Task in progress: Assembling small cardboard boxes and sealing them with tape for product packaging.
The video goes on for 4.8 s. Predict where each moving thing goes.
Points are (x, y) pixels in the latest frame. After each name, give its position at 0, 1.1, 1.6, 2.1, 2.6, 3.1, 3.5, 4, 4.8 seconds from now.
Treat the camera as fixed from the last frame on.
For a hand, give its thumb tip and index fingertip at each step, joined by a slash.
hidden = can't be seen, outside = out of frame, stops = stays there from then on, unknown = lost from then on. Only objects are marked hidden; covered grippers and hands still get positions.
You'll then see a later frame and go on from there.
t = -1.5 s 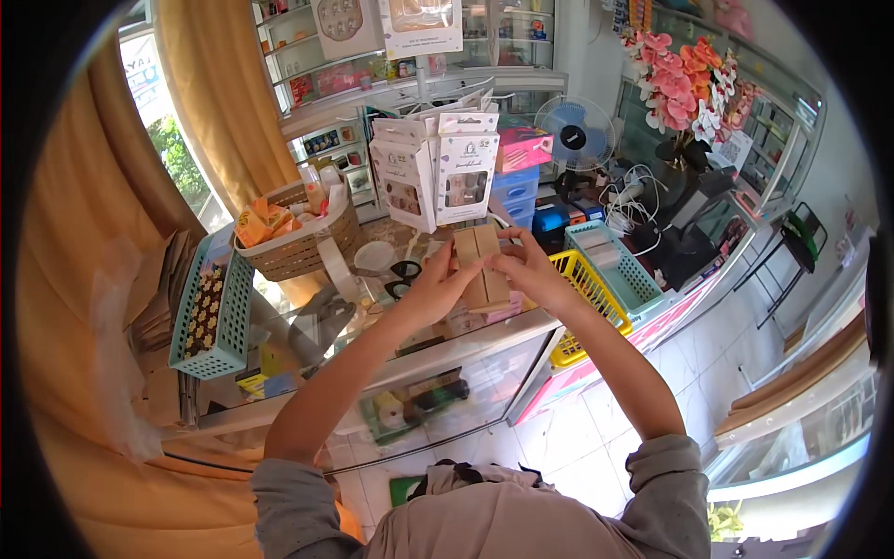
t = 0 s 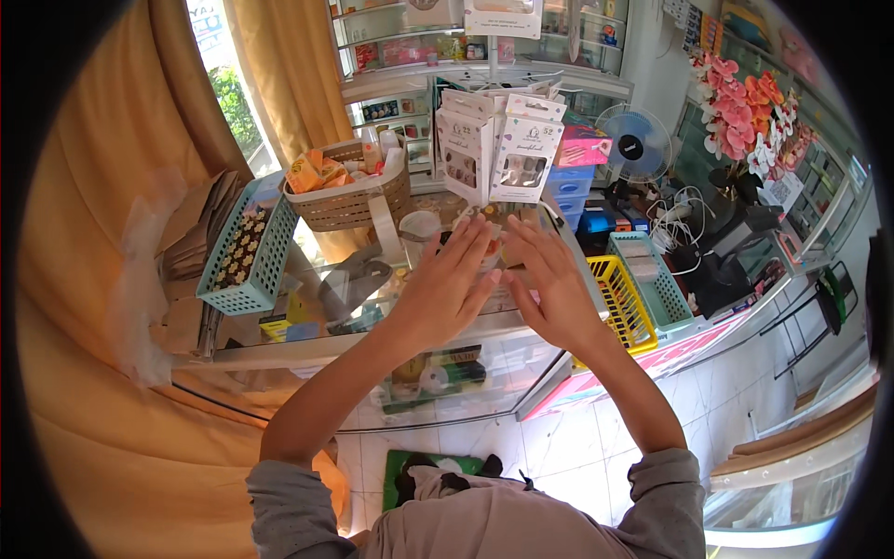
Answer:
folding brown cardboard box: (186, 324) (186, 324) (190, 318) (167, 327) (200, 343) (195, 319) (275, 286) (347, 249) (341, 249)
left hand: (494, 278)/(487, 224) (179, 316)/(172, 294) (189, 316)/(178, 289) (167, 325)/(150, 286) (186, 309)/(175, 279) (223, 345)/(168, 291) (321, 343)/(238, 239) (331, 207)/(320, 189) (321, 235)/(325, 197)
right hand: (515, 276)/(507, 237) (205, 350)/(182, 285) (212, 354)/(180, 278) (185, 369)/(154, 298) (208, 340)/(188, 309) (211, 313)/(199, 274) (287, 286)/(275, 240) (342, 247)/(330, 208) (356, 233)/(339, 233)

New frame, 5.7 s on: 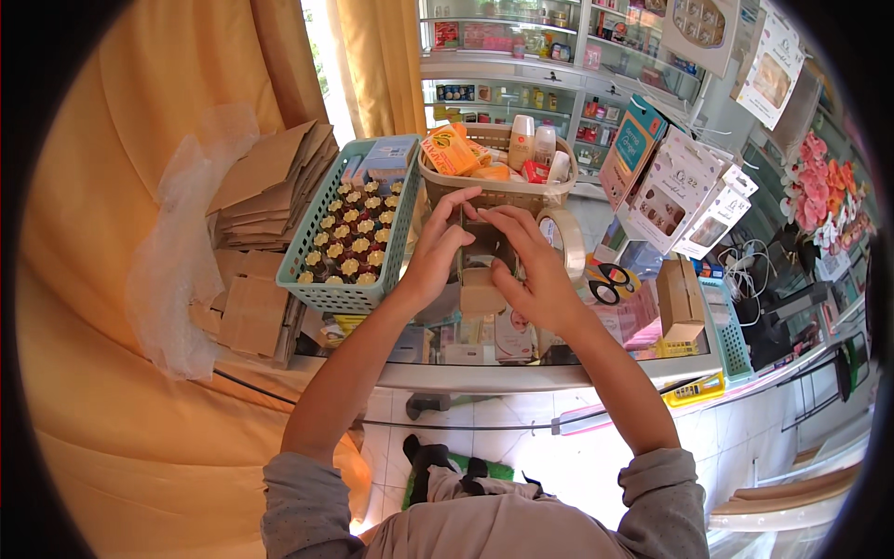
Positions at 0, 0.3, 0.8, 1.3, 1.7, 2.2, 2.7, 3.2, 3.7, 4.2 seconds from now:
folding brown cardboard box: (483, 261) (481, 263) (481, 265) (478, 265) (471, 271) (472, 285) stops
roll of clear tape: (562, 245) (562, 245) (562, 245) (562, 245) (562, 245) (555, 247) (561, 255) (563, 294) (562, 308) (558, 302)
left hand: (466, 235)/(480, 191) (471, 221)/(482, 190) (473, 231)/(485, 195) (473, 222)/(482, 194) (478, 200)/(482, 172) (542, 185)/(532, 172) (551, 196)/(544, 191) (555, 220)/(549, 215) (558, 230)/(550, 226) (556, 223)/(547, 219)
right hand: (496, 265)/(484, 216) (483, 273)/(485, 213) (493, 258)/(490, 219) (499, 252)/(488, 227) (489, 254)/(480, 228) (569, 247)/(577, 234) (559, 258)/(578, 274) (563, 295)/(583, 315) (562, 306)/(581, 327) (560, 297)/(579, 322)

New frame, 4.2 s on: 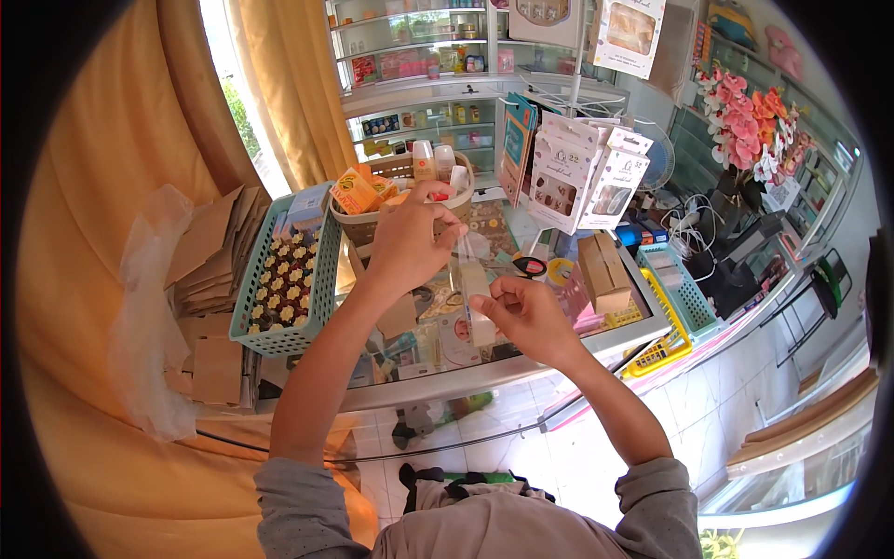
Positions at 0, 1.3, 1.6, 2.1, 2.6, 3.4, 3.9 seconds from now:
black-handled scissors: (522, 267) (511, 274) (542, 247) (552, 242) (542, 240) (546, 241) (549, 250)
left hand: (459, 234)/(452, 232) (488, 283)/(461, 220) (483, 280)/(455, 220) (483, 282)/(459, 221) (486, 283)/(463, 222) stops
right hand: (473, 300)/(499, 318) (530, 286)/(536, 280) (566, 270)/(574, 251) (580, 266)/(592, 260) (568, 259)/(584, 260) (573, 254)/(587, 257) (566, 263)/(581, 255)

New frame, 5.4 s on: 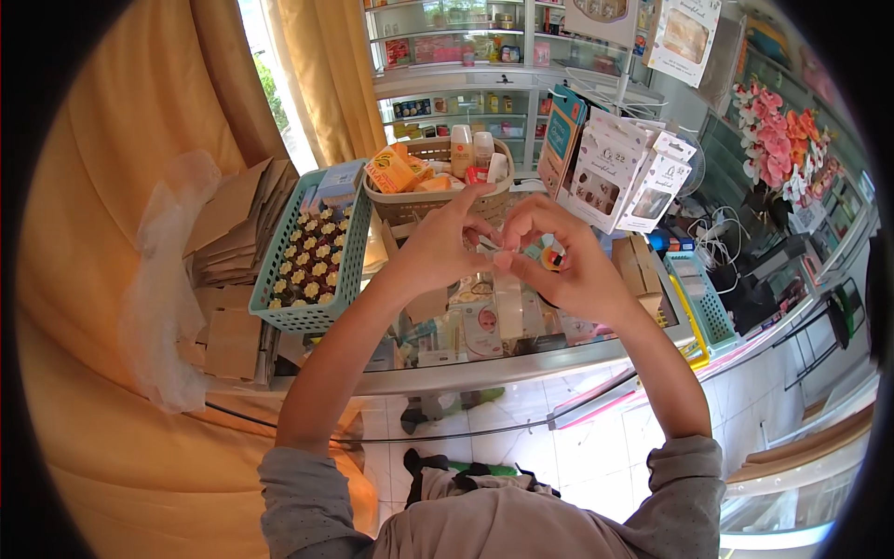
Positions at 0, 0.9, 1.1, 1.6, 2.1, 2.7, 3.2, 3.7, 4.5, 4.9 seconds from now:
black-handled scissors: (546, 295) (546, 295) (546, 295) hidden hidden hidden (546, 281) (579, 264) (587, 239) (584, 238)
left hand: (505, 271)/(490, 187) (512, 271)/(504, 193) (523, 277)/(506, 194) (521, 300)/(500, 210) (524, 298)/(501, 214) (518, 294)/(504, 217) (515, 282)/(504, 211) stops
right hand: (508, 255)/(517, 247) (508, 243)/(514, 211) (515, 236)/(513, 221) (514, 228)/(513, 220) (517, 225)/(514, 216) (518, 226)/(515, 205) (553, 290)/(561, 278) (590, 271)/(597, 256) (608, 260)/(616, 253) (605, 254)/(615, 249)

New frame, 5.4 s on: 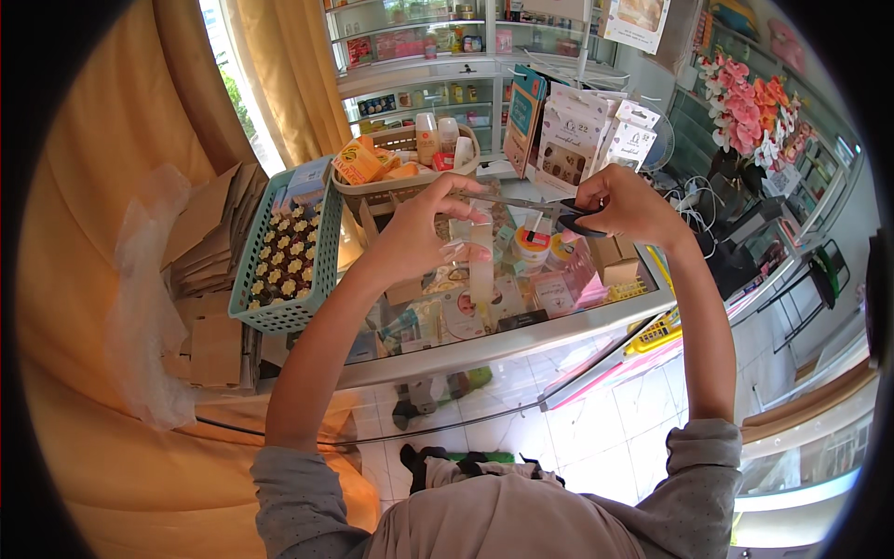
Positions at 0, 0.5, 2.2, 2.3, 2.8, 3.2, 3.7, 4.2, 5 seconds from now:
folding brown cardboard box: (401, 282) (401, 282) (401, 282) (401, 282) (401, 282) (401, 282) (385, 258) (386, 258) (385, 265)
roll of clear tape: (481, 274) (458, 215) stops
black-handled scissors: (555, 211) (557, 242) (526, 248) stops
left hand: (489, 260)/(476, 192) (482, 248)/(462, 180) (464, 211)/(425, 150) (458, 206)/(426, 154) (442, 218)/(417, 172) (382, 223)/(360, 186) (387, 240)/(382, 209) (388, 254)/(386, 212) (391, 257)/(393, 218)
right hand: (575, 226)/(586, 225) (569, 241)/(579, 230) (449, 176)/(451, 174) (446, 172)/(446, 163) (435, 178)/(435, 170) (424, 211)/(415, 181) (404, 249)/(393, 207) (409, 258)/(405, 212) (405, 261)/(397, 212)

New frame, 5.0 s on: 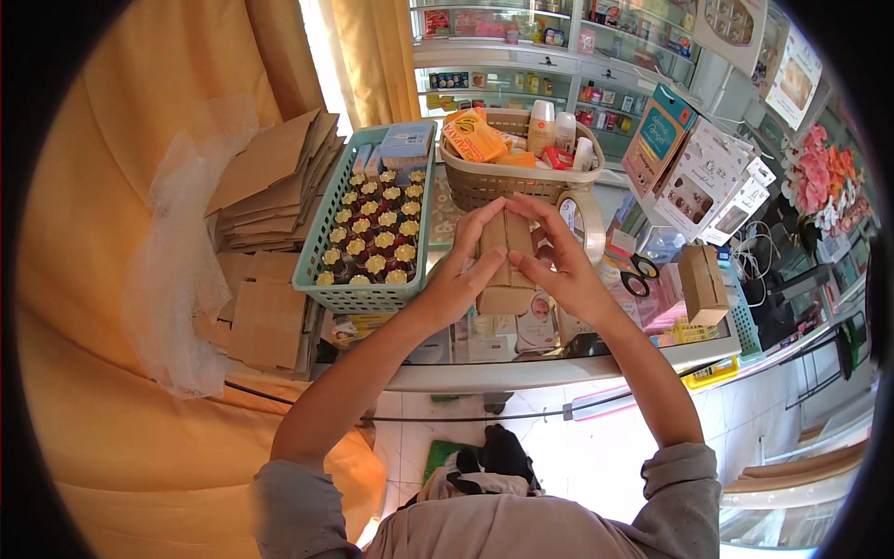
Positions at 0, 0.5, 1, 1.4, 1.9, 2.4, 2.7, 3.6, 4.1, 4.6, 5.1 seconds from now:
left hand: (498, 250)/(504, 208) (499, 255)/(514, 222) (496, 248)/(506, 220) (496, 249)/(505, 219) (497, 252)/(504, 218) (498, 252)/(506, 220) (499, 251)/(508, 220) (498, 254)/(513, 219) (500, 243)/(485, 208) (503, 234)/(477, 203) (519, 244)/(483, 182)
right hand: (515, 259)/(514, 203) (515, 256)/(522, 207) (510, 231)/(519, 234) (506, 231)/(519, 235) (504, 230)/(514, 232) (504, 235)/(519, 235) (504, 236)/(526, 237) (503, 229)/(533, 221) (512, 238)/(513, 230) (519, 237)/(513, 220) (528, 236)/(520, 203)

